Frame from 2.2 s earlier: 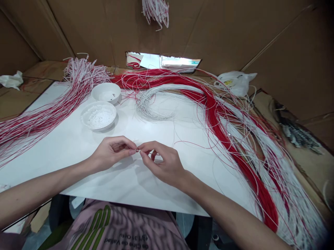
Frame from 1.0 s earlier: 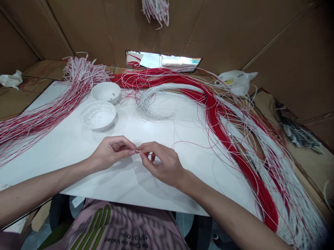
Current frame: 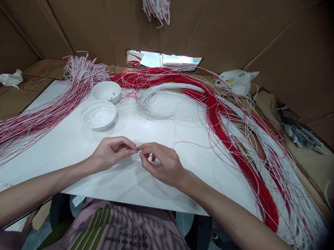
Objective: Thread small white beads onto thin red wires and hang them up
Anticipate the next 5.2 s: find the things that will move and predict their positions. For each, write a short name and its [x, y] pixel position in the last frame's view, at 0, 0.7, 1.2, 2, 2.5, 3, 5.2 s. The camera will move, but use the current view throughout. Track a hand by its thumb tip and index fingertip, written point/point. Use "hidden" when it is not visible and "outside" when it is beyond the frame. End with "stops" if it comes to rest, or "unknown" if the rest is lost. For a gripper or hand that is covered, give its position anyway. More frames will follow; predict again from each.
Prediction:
left hand: [136, 152]/[135, 150] [136, 152]/[136, 150] [135, 152]/[136, 152] [135, 155]/[135, 150] [135, 155]/[135, 152] [134, 156]/[137, 154] [132, 141]/[131, 143]

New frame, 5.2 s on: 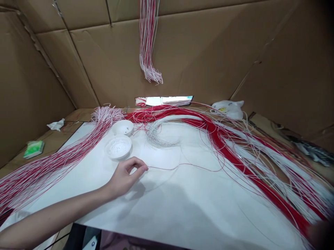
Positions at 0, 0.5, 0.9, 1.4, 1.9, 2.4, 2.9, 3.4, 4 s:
thin red wire: [184, 164] [181, 164] [181, 164] [188, 163] [190, 162] [191, 162] [191, 163] [190, 162] [190, 166]
left hand: [147, 167]/[146, 170] [148, 163]/[147, 165] [147, 162]/[147, 164] [147, 163]/[147, 164] [145, 161]/[147, 160] [147, 165]/[150, 163] [147, 163]/[148, 166] [147, 162]/[147, 162] [151, 171]/[150, 169]

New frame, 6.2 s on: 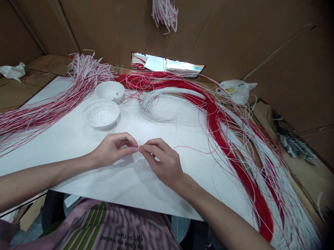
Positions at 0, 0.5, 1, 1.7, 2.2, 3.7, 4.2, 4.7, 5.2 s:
thin red wire: [182, 146] [182, 146] [180, 138] [185, 140] [185, 144] [184, 145] [184, 145] [184, 145] [184, 139]
left hand: [138, 149]/[138, 148] [135, 144]/[137, 145] [136, 144]/[138, 145] [137, 143]/[138, 144] [138, 145]/[138, 143] [138, 151]/[138, 147] [139, 151]/[137, 148] [135, 143]/[136, 144] [139, 142]/[140, 141]
right hand: [144, 150]/[139, 150] [147, 147]/[143, 149] [142, 148]/[141, 146] [151, 142]/[148, 144] [148, 150]/[143, 149] [147, 152]/[142, 154] [145, 152]/[140, 154] [150, 145]/[146, 147] [145, 146]/[143, 148]

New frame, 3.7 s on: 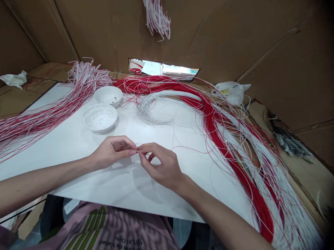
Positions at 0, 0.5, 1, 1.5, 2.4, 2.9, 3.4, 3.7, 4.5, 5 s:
small white bead: hidden hidden hidden hidden [141, 144] [139, 150] [140, 150] [139, 151] [136, 152] hidden
left hand: [136, 153]/[135, 150] [137, 153]/[135, 150] [133, 145]/[134, 146] [137, 145]/[138, 144] [136, 145]/[135, 144] [135, 152]/[135, 148] [136, 152]/[135, 148] [135, 152]/[136, 149] [136, 153]/[134, 151] [133, 147]/[134, 147]
right hand: [145, 154]/[139, 156] [142, 154]/[137, 156] [148, 147]/[144, 149] [142, 148]/[140, 151] [145, 148]/[143, 148] [145, 154]/[141, 154] [145, 154]/[142, 156] [145, 154]/[141, 156] [141, 152]/[137, 154] [148, 147]/[147, 150]

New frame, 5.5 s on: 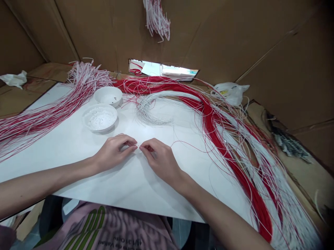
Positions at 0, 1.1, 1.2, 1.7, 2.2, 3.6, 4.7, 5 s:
right hand: [142, 148]/[141, 150] [143, 152]/[141, 152] [143, 152]/[141, 155] [143, 152]/[142, 155] [142, 153]/[140, 154] [157, 146]/[155, 147] [147, 143]/[147, 145] [144, 146]/[143, 147]

